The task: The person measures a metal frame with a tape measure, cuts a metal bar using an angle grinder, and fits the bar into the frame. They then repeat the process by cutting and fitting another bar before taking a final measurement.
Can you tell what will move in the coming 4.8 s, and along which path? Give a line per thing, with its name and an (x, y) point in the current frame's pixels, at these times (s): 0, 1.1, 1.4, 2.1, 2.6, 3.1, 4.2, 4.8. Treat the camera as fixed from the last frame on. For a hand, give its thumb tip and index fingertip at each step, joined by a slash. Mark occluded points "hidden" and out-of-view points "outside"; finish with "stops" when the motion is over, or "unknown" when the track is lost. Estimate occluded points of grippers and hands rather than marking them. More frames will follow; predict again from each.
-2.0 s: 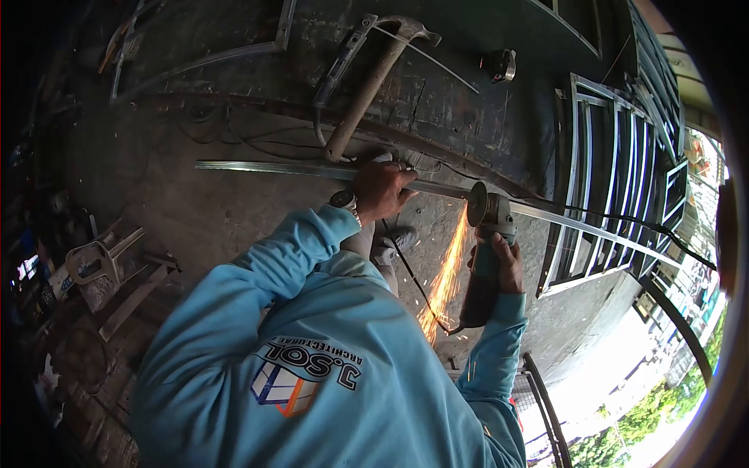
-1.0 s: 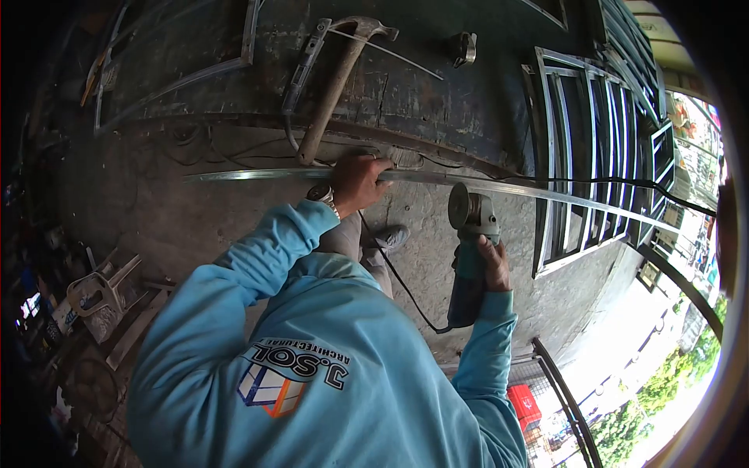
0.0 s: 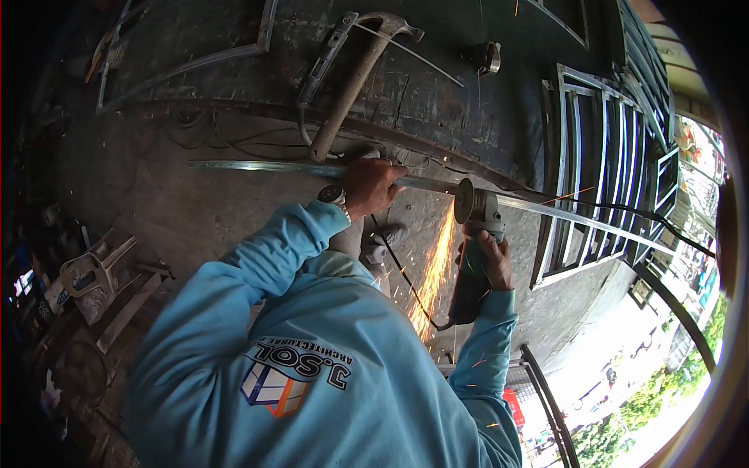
teal angle grinder: (475, 249) (456, 266) (438, 281) (381, 318) (333, 271) (234, 233) (316, 262) (290, 220)
short square metal bar: (325, 170) (319, 171) (281, 179) (154, 167) (153, 73) (165, 68) stops
long square metal bar: (573, 218) (593, 226) stops
left hand: (403, 189)/(407, 172) (381, 188)/(384, 163) (363, 202)/(369, 179) (248, 187)/(251, 166) (216, 62)/(222, 47) (216, 51)/(221, 38) (222, 51)/(230, 35) (219, 54)/(227, 38)
right hand: (482, 233)/(476, 225) (469, 269)/(461, 247) (446, 272)/(449, 251) (392, 326)/(387, 296) (323, 254)/(320, 232) (239, 227)/(254, 208) (318, 244)/(308, 231) (296, 208)/(286, 199)

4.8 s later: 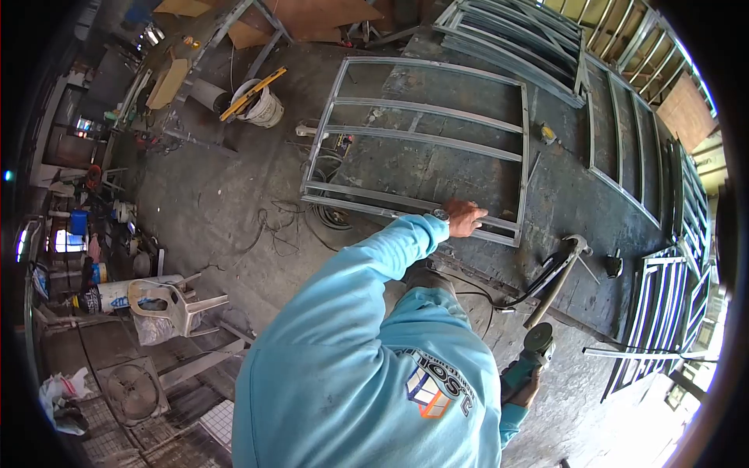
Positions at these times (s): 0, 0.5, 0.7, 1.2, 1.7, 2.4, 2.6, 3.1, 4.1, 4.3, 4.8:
teal angle grinder: (523, 366) (517, 369) (510, 370) (519, 364) (527, 308) (530, 293) (531, 291) (530, 292) (532, 284) stops
short square metal bar: (410, 202) (431, 209) (434, 208) (440, 217) (440, 210) (442, 210) (442, 210) (441, 211) (432, 209) stops
left hand: (478, 226)/(483, 214) (480, 224)/(485, 212) (479, 223)/(482, 210) (497, 242)/(491, 230) (493, 237)/(489, 224) (489, 238)/(486, 225) stops
right hand: (533, 360)/(518, 353) (533, 365)/(522, 354) (524, 370)/(515, 354) (529, 358)/(527, 345) (539, 291)/(531, 291) (539, 274)/(533, 276) (539, 273)/(534, 275) (538, 272)/(534, 274) (538, 266)/(538, 264) stops

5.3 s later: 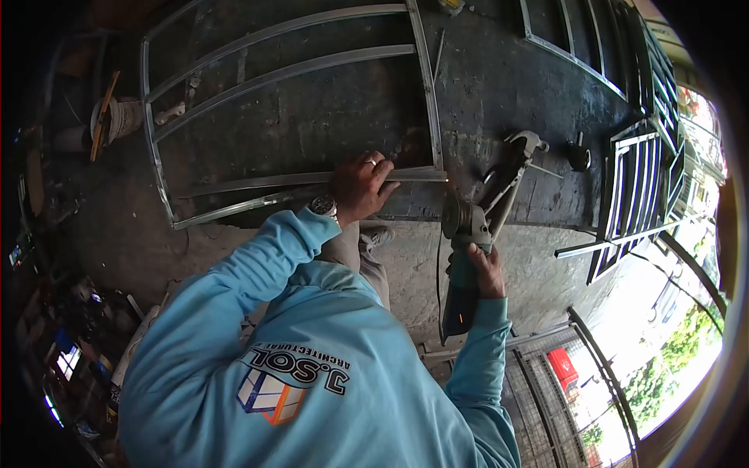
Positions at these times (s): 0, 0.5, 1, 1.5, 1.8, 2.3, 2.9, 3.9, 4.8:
teal angle grinder: (465, 260) (469, 249) (468, 243) (469, 240) (468, 239) (464, 259) (463, 256) (463, 251) (467, 238)
right hand: (470, 245)/(467, 233) (471, 232)/(469, 221) (470, 227)/(469, 211) (471, 224)/(470, 213) (471, 223)/(468, 212) (466, 239)/(461, 232) (469, 233)/(467, 223) (466, 233)/(464, 220) (469, 219)/(469, 211)

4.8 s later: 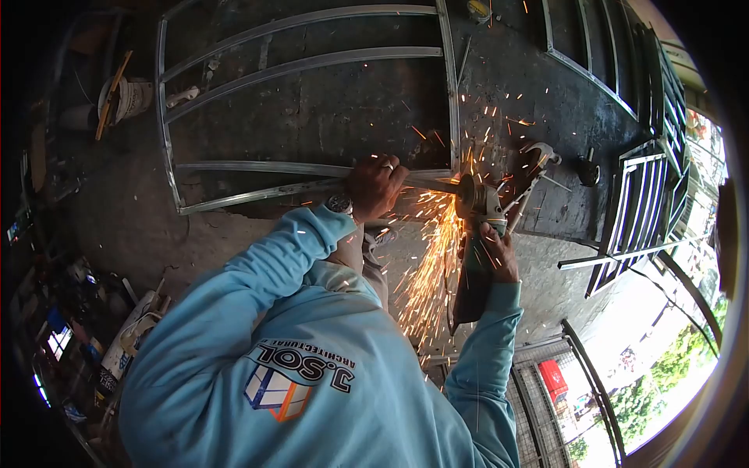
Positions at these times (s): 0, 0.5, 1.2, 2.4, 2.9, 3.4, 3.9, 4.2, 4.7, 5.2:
teal angle grinder: (479, 243) (468, 272) (471, 259) (455, 291) (464, 297) (461, 292) (457, 287) (454, 283) (456, 296) (447, 308)
short square metal bar: (318, 170) (323, 172) (324, 173) (310, 168) (296, 150) (294, 149) (288, 169) (295, 179) (299, 178) (338, 167)
left hand: (401, 188)/(404, 172) (405, 189)/(407, 172) (402, 186)/(400, 173) (378, 180)/(369, 159) (357, 156)/(353, 132) (353, 151)/(355, 134) (357, 174)/(357, 158) (367, 185)/(365, 166) (357, 175)/(358, 162) (358, 174)/(363, 158)
right hand: (483, 225)/(481, 217) (480, 256)/(468, 248) (475, 241)/(478, 227) (464, 274)/(457, 266) (475, 287)/(467, 275) unknown

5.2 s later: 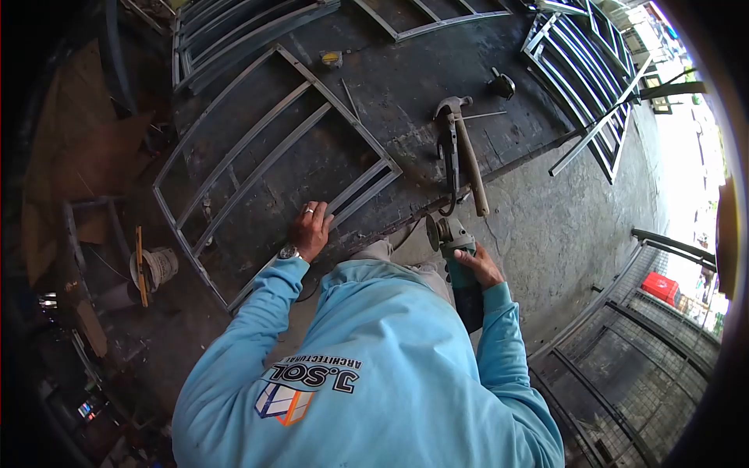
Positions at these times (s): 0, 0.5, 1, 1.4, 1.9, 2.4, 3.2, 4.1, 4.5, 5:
teal angle grinder: (461, 269) (468, 270) (471, 243) (461, 229) (459, 219) (458, 214) (453, 208) (455, 205) (450, 199) (455, 210)
left hand: (330, 216)/(325, 203) (331, 215)/(325, 203) (352, 195)/(345, 195) (357, 194)/(340, 196) (358, 195)/(346, 193) (356, 198)/(341, 199) (357, 194)/(340, 198) (358, 196)/(340, 200) stops
right hand: (455, 253)/(455, 240) (462, 258)/(462, 245) (469, 225)/(468, 221) (454, 204)/(456, 202) (449, 195)/(452, 195) (445, 192)/(450, 193) (439, 186)/(443, 188) (440, 184)/(442, 184) (436, 178)/(439, 178) (444, 188)/(446, 192)

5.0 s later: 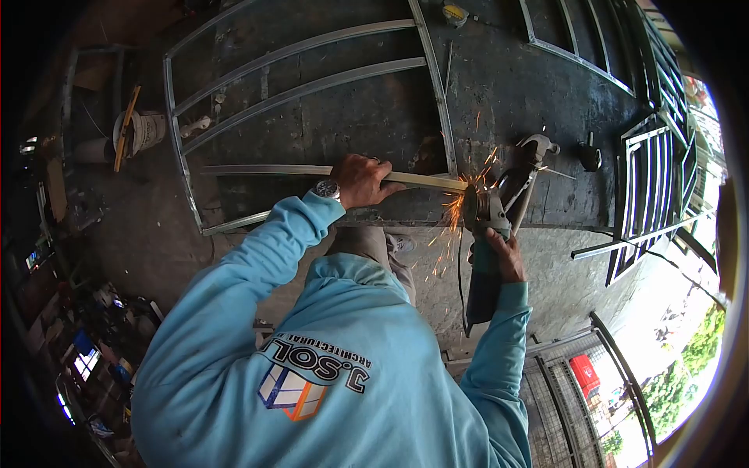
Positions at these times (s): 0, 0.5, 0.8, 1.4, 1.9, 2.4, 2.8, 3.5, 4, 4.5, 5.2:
short square metal bar: (336, 172) (336, 174) (335, 175) (340, 180) (335, 179) (332, 180) (328, 179) (339, 182) (333, 182) (329, 181) (336, 187)
right hand: (491, 230)/(486, 226) (491, 223)/(489, 215) (489, 222)/(486, 217) (484, 242)/(484, 236) (485, 233)/(485, 224) (488, 228)/(487, 218) (487, 224)/(485, 215) (484, 237)/(483, 230) (486, 231)/(485, 223) (488, 226)/(484, 219) (484, 247)/(481, 239)

